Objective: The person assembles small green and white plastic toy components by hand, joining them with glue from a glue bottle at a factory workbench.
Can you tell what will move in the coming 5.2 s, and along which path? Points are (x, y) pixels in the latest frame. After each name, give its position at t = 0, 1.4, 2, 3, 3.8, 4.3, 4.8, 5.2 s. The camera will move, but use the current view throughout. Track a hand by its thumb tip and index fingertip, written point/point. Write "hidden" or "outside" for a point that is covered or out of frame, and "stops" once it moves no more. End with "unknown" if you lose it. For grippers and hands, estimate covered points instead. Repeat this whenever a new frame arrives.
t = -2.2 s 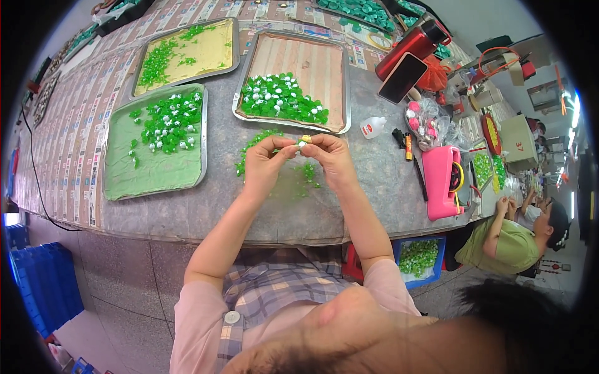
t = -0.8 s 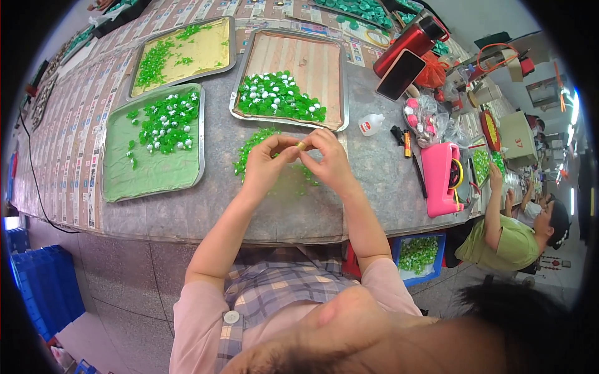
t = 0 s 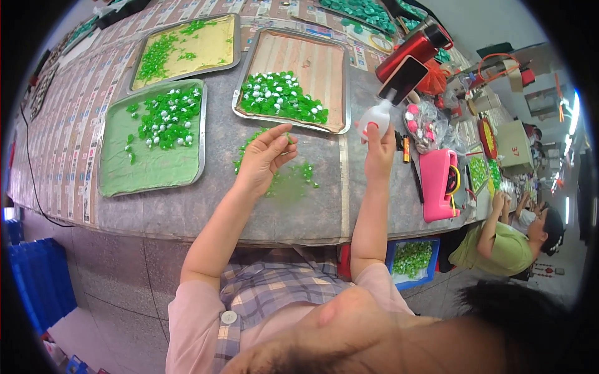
white plastic glue bottle: (375, 120) (350, 142) (351, 141) hidden (372, 127) stops
small green plastic part: (288, 136) (291, 136) (290, 137) (289, 132) (294, 137) (299, 146) hidden hidden
green and white toy piece: hidden hidden hidden (326, 108) (300, 140) (304, 146) hidden hidden
left hand: (283, 136)/(288, 130) (285, 137)/(287, 137) (284, 138)/(284, 131) (284, 135)/(285, 130) (289, 140)/(293, 137) (297, 150)/(297, 146) (217, 115)/(227, 108) (292, 139)/(297, 139)
right hand: (371, 124)/(370, 117) (348, 141)/(355, 136) (350, 141)/(356, 136) (330, 114)/(330, 106) (307, 144)/(304, 133) (310, 146)/(302, 137) (295, 164)/(299, 157) (306, 147)/(309, 144)

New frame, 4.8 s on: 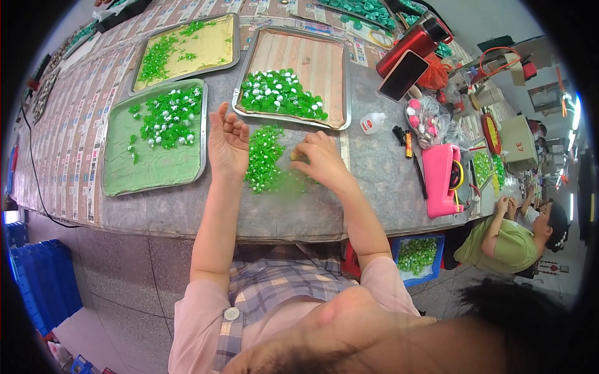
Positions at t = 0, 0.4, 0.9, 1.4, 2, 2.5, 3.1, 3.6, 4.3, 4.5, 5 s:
white plastic glue bottle: (372, 122) (372, 122) (372, 122) (384, 116) (349, 144) (351, 142) (348, 144) (381, 118) (378, 125) (377, 127) (374, 132)
small green plastic part: hidden hidden (284, 131) (293, 137) (294, 139) (293, 139) (292, 137) (287, 133) (291, 133) (292, 133) (302, 143)
green and white toy piece: hidden hidden hidden hidden hidden hidden hidden hidden hidden (328, 114) (307, 142)
left hand: (216, 114)/(225, 107) (290, 136)/(296, 136) (277, 131)/(281, 129) (285, 136)/(287, 133) (287, 138)/(290, 136) (286, 138)/(290, 138) (285, 137)/(287, 132) (281, 134)/(283, 130) unknown
right hand: (295, 161)/(299, 154) (305, 143)/(308, 141) (382, 119)/(401, 115) (380, 121)/(381, 110) (336, 148)/(359, 135) (340, 143)/(360, 134) (339, 144)/(358, 136) (379, 121)/(382, 113) (322, 118)/(330, 111) (327, 120)/(329, 112) (313, 144)/(308, 134)

